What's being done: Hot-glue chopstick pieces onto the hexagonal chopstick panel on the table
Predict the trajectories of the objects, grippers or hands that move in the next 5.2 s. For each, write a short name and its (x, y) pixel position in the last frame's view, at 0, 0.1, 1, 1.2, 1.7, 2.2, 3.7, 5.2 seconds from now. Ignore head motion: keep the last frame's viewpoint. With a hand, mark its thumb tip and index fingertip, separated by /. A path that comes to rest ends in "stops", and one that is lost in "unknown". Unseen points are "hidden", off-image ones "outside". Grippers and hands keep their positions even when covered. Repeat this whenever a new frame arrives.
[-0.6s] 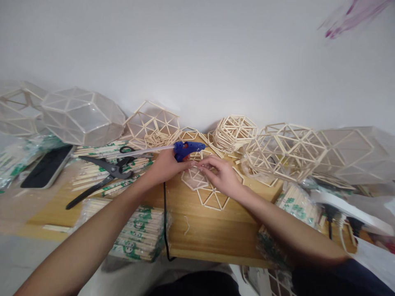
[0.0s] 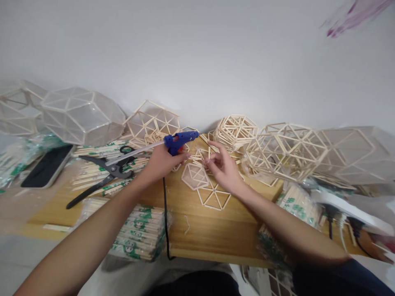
right hand: (203, 160)/(203, 146) (202, 160)/(202, 147) (196, 163)/(201, 159) (196, 163)/(201, 161) (196, 162)/(200, 162) (196, 162)/(200, 163) (196, 161)/(199, 162) (197, 162)/(199, 167)

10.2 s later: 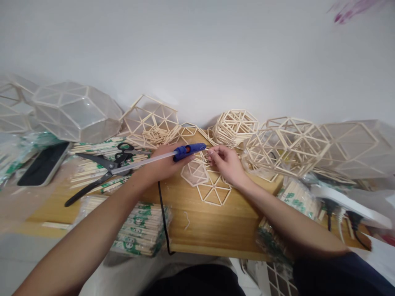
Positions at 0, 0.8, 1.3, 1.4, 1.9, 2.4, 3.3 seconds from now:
right hand: (203, 148)/(208, 154) (200, 154)/(205, 157) (200, 154)/(205, 157) (201, 155)/(204, 157) (205, 152)/(208, 156) (207, 160)/(217, 163) (205, 151)/(206, 148)

